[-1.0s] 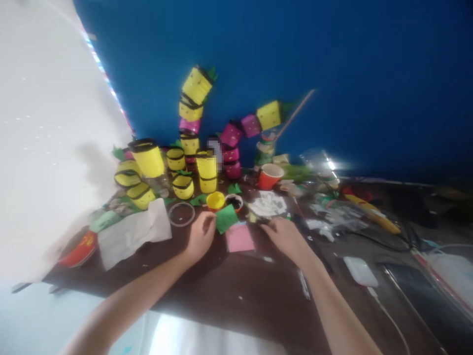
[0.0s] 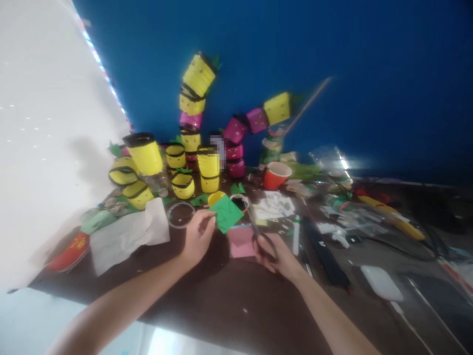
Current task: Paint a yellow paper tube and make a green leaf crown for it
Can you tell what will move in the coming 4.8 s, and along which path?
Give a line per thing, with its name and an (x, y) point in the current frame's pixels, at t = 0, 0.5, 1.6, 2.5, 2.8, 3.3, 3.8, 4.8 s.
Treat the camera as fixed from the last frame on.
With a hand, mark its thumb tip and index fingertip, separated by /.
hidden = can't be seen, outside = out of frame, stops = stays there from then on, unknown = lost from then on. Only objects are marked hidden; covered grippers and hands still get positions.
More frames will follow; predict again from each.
right hand: (255, 236)/(258, 252) (248, 240)/(256, 258) (251, 238)/(255, 256) (246, 238)/(255, 255) (246, 239)/(253, 254) stops

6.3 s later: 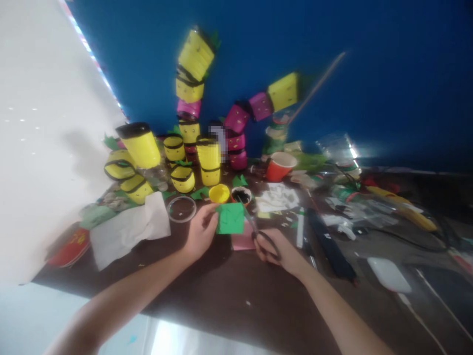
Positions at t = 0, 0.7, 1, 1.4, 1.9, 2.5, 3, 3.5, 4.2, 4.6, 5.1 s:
green paper sheet: (231, 218) (232, 220) (232, 220) (229, 220) (231, 209) stops
black-handled scissors: (259, 236) (259, 235) (259, 235) (258, 237) (259, 235) (255, 236) (254, 236) (252, 237) stops
left hand: (216, 214)/(218, 206) (218, 216)/(220, 208) (218, 215)/(220, 207) (216, 213)/(218, 209) (223, 219)/(220, 213) (217, 213)/(214, 205) (220, 215)/(214, 201) (219, 215)/(213, 200) (217, 214)/(211, 196) (216, 213)/(212, 197) (216, 213)/(214, 199)
right hand: (251, 233)/(263, 253) (252, 238)/(263, 252) (250, 236)/(262, 254) (249, 238)/(262, 253) (251, 238)/(263, 253) (249, 240)/(263, 255) (248, 239)/(265, 256) (248, 241)/(265, 256) (248, 245)/(268, 258) stops

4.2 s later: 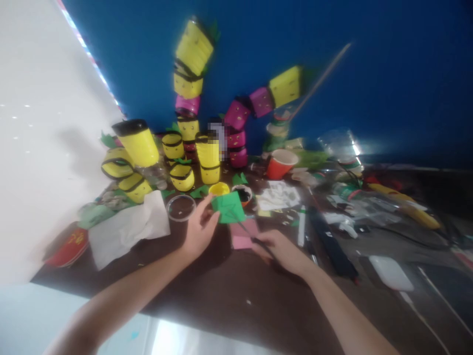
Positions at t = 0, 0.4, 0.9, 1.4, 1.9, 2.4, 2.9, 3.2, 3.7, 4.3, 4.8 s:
green paper sheet: (228, 208) (229, 208) (230, 209) (230, 210) (231, 211) (230, 211) (230, 211) (236, 217) (238, 217) (239, 222) (235, 220)
left hand: (217, 213)/(211, 194) (216, 212)/(212, 195) (216, 211)/(214, 197) (216, 211)/(216, 200) (215, 210)/(217, 199) (215, 210)/(217, 199) (216, 211)/(217, 199) (223, 217)/(218, 202) (228, 221)/(218, 207) stops
right hand: (249, 244)/(269, 257) (248, 245)/(269, 260) (247, 246)/(269, 260) (249, 248)/(269, 260) (248, 250)/(269, 260) (248, 250)/(269, 261) (249, 251)/(267, 260) (248, 249)/(265, 264) (249, 246)/(266, 264) (252, 255)/(268, 266) (250, 252)/(268, 265)

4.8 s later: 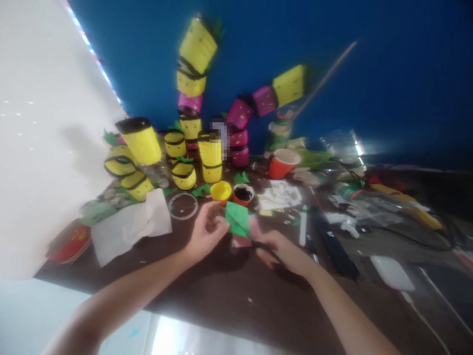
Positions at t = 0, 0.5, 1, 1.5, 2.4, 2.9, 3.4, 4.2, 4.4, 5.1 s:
left hand: (228, 222)/(222, 204) (230, 223)/(222, 205) (233, 227)/(222, 202) (231, 222)/(226, 209) (227, 219)/(225, 211) (228, 221)/(222, 209) (230, 223)/(222, 205) (233, 223)/(224, 210) (231, 220)/(225, 216) (234, 224)/(231, 219)
right hand: (252, 250)/(270, 264) (252, 249)/(270, 262) (249, 245)/(269, 265) (251, 249)/(268, 263) (254, 252)/(270, 262) (253, 252)/(271, 263) (252, 250)/(269, 263) (250, 247)/(268, 259) (250, 245)/(266, 258) (248, 242)/(263, 257)

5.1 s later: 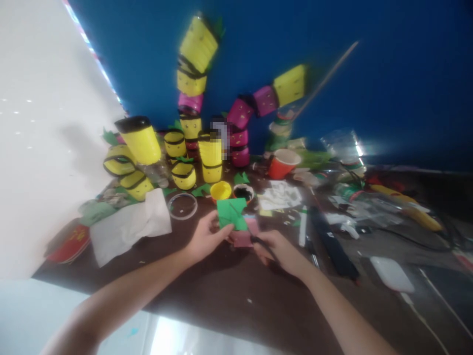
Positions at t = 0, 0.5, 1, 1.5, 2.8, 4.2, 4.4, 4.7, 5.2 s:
left hand: (234, 225)/(231, 220) (236, 227)/(234, 221) (237, 227)/(235, 220) (231, 220)/(233, 224) (228, 217)/(232, 221) stops

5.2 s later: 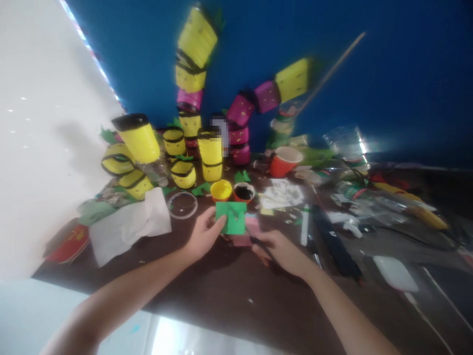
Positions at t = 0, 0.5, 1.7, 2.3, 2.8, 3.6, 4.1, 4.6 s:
green paper sheet: (231, 218) (230, 218) (229, 219) (234, 224) (219, 217) (218, 212) stops
left hand: (227, 216)/(228, 216) (224, 215)/(226, 216) (222, 213)/(222, 212) (228, 219)/(227, 219) (215, 212)/(214, 206) (214, 210)/(211, 198) stops
right hand: (248, 245)/(263, 258) (248, 246)/(262, 258) (248, 247)/(265, 258) (248, 245)/(259, 259) (250, 245)/(266, 258) (255, 248)/(273, 260) stops

